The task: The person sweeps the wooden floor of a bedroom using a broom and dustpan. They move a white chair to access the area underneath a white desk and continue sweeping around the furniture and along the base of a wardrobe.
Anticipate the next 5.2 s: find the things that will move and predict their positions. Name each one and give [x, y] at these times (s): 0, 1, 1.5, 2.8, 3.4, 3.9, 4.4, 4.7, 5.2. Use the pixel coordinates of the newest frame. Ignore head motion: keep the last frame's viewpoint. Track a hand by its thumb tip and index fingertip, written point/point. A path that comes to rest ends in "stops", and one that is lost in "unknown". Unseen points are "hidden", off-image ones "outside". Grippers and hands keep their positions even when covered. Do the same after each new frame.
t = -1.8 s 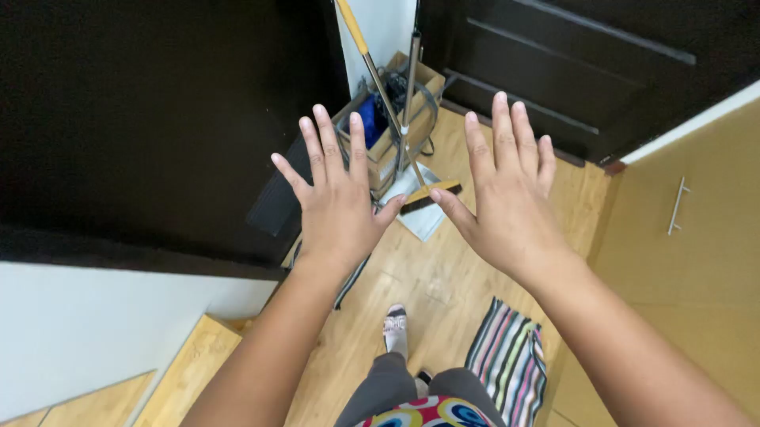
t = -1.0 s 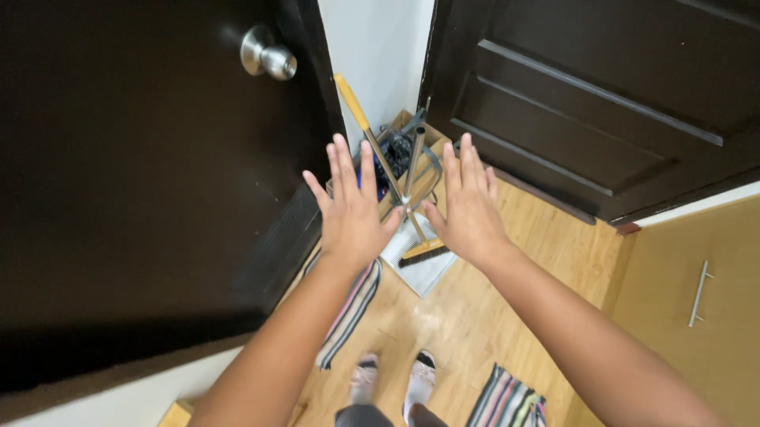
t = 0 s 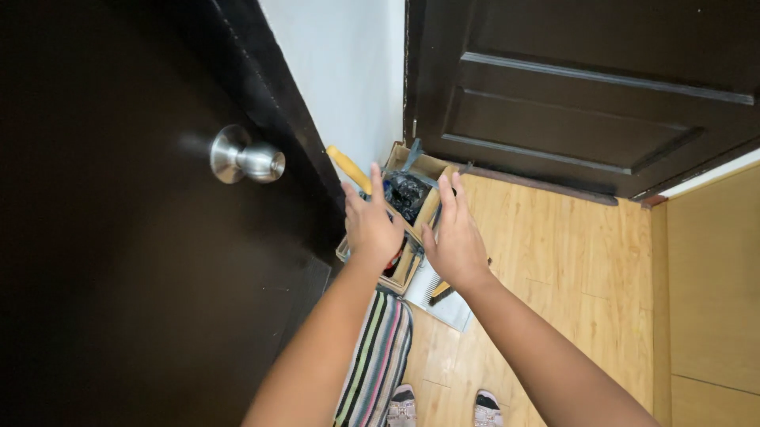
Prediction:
broom with yellow grip: [393, 211] [418, 231] [469, 246] outside outside outside outside outside outside
long-handled grey dustpan: [442, 297] [447, 302] [455, 307] outside outside outside outside outside outside
left hand: [398, 216]/[371, 163] [446, 250]/[453, 226] [494, 307]/[494, 295] outside outside unknown
right hand: [425, 229]/[447, 176] [446, 262]/[470, 215] [479, 279]/[476, 268] outside outside outside unknown

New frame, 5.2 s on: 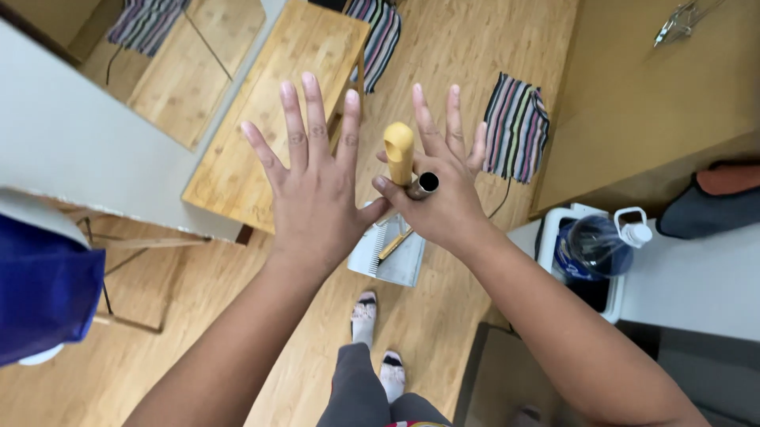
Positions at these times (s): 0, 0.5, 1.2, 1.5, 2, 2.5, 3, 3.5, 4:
broom with yellow grip: [401, 180] [322, 332] outside outside outside outside outside outside outside
long-handled grey dustpan: [391, 251] [334, 399] outside outside outside outside outside outside outside
left hand: [394, 200]/[349, 92] [307, 350]/[219, 274] outside outside outside outside outside outside outside
right hand: [375, 185]/[381, 166] [297, 345]/[304, 325] outside outside outside outside outside outside outside

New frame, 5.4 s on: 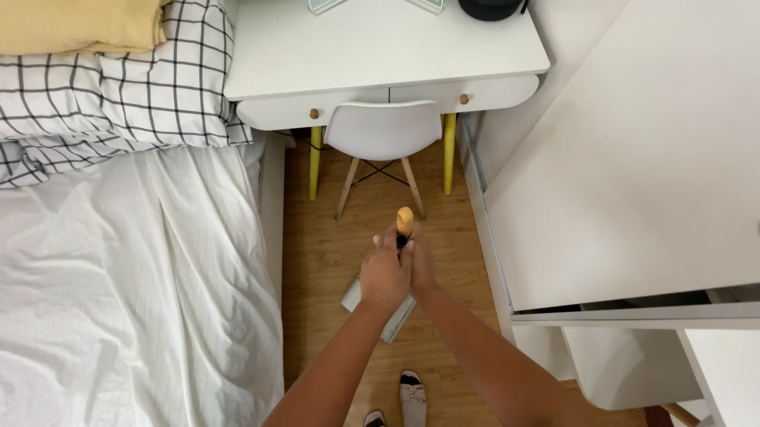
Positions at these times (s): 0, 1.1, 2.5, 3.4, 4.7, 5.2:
broom with yellow grip: [404, 231] [443, 220] [300, 264] [374, 277] [541, 221] [518, 181]
long-handled grey dustpan: [380, 308] [394, 301] [289, 328] [353, 299] stops
left hand: [411, 245]/[392, 225] [386, 241]/[382, 240] [263, 250]/[262, 233] [377, 286]/[383, 270] [546, 262]/[551, 243] [522, 229]/[533, 212]
right hand: [396, 236]/[394, 233] [432, 203]/[440, 196] [296, 251]/[306, 243] [358, 282]/[370, 269] [543, 281]/[544, 282] [517, 232]/[518, 231]

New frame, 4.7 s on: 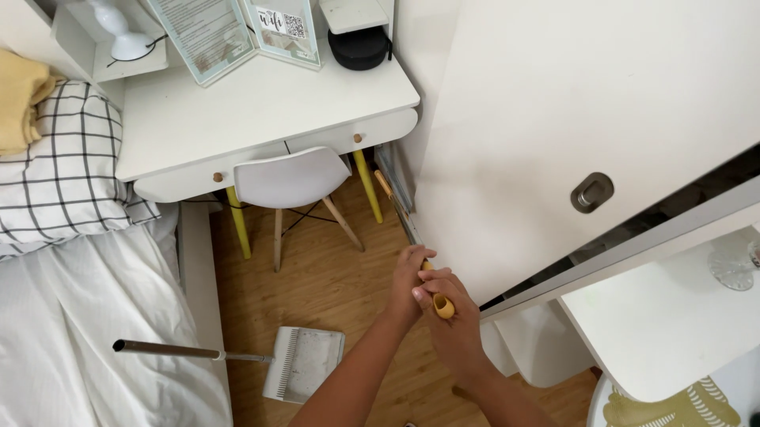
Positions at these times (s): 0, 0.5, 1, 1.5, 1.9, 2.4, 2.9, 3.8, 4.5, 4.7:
broom with yellow grip: [413, 237] [397, 205] [388, 173] [393, 171] [393, 155] [397, 172] [414, 197] [406, 248] [401, 268] [397, 267]
left hand: [434, 272]/[434, 254] [414, 247]/[420, 229] [406, 217]/[409, 195] [414, 204]/[415, 196] [403, 170]/[420, 177] [428, 204]/[424, 194] [458, 230]/[451, 221] [440, 275]/[434, 259] [423, 297]/[421, 281] [420, 314]/[409, 275]
right hand: [417, 292]/[420, 292] [399, 251]/[401, 250] [386, 207]/[390, 207] [400, 197]/[401, 194] [408, 185]/[409, 180] [411, 190]/[414, 190] [435, 212]/[441, 209] [418, 276]/[422, 269] [414, 292]/[414, 286] [411, 295]/[415, 299]

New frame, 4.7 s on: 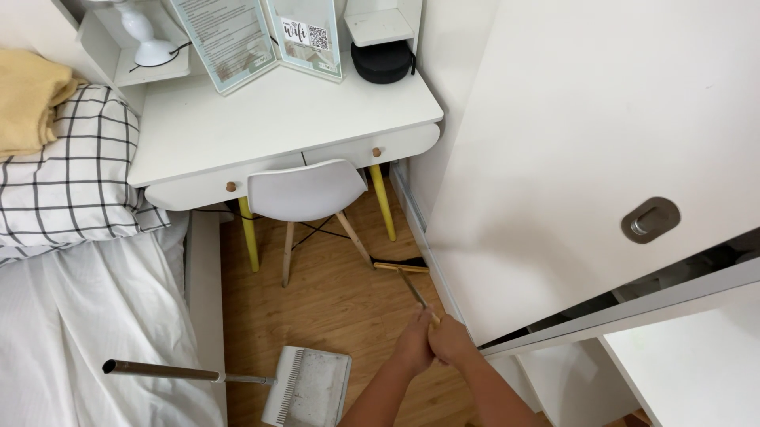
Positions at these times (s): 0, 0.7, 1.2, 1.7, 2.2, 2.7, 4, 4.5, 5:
broom with yellow grip: [417, 295] [394, 261] [399, 251] [404, 249] [399, 238] [405, 261] [396, 279] [355, 267] [349, 234]
left hand: [442, 349]/[430, 304] [410, 313]/[416, 270] [407, 298]/[409, 254] [405, 297]/[403, 259] [390, 299]/[394, 261] [400, 307]/[403, 270] [367, 317]/[375, 275] [314, 285]/[318, 239] [304, 207]/[291, 172]
right hand: [432, 327]/[437, 333] [428, 324]/[427, 319] [433, 285]/[432, 291] [427, 293]/[427, 295] [409, 278]/[412, 266] [420, 312]/[423, 292] [434, 315]/[429, 306] [350, 239]/[352, 236] [341, 198]/[336, 164]

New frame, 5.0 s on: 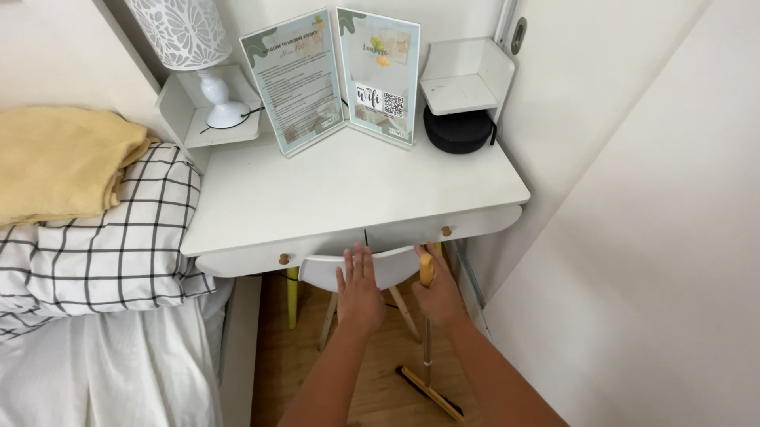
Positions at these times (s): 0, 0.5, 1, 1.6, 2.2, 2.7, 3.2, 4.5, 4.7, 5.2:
broom with yellow grip: [426, 332] [424, 339] [408, 346] [435, 396] outside outside outside outside stops
white chair with wooden legs: [360, 270] [362, 278] [359, 294] [356, 317] [353, 363] [353, 410] outside outside stops
left hand: [374, 291]/[364, 249] [366, 292]/[369, 283] [350, 328]/[351, 327] [345, 381]/[345, 379] outside outside outside outside outside outside
right hand: [418, 286]/[416, 245] [405, 289]/[400, 268] [389, 330]/[387, 320] [419, 360]/[412, 355] outside outside outside outside outside outside

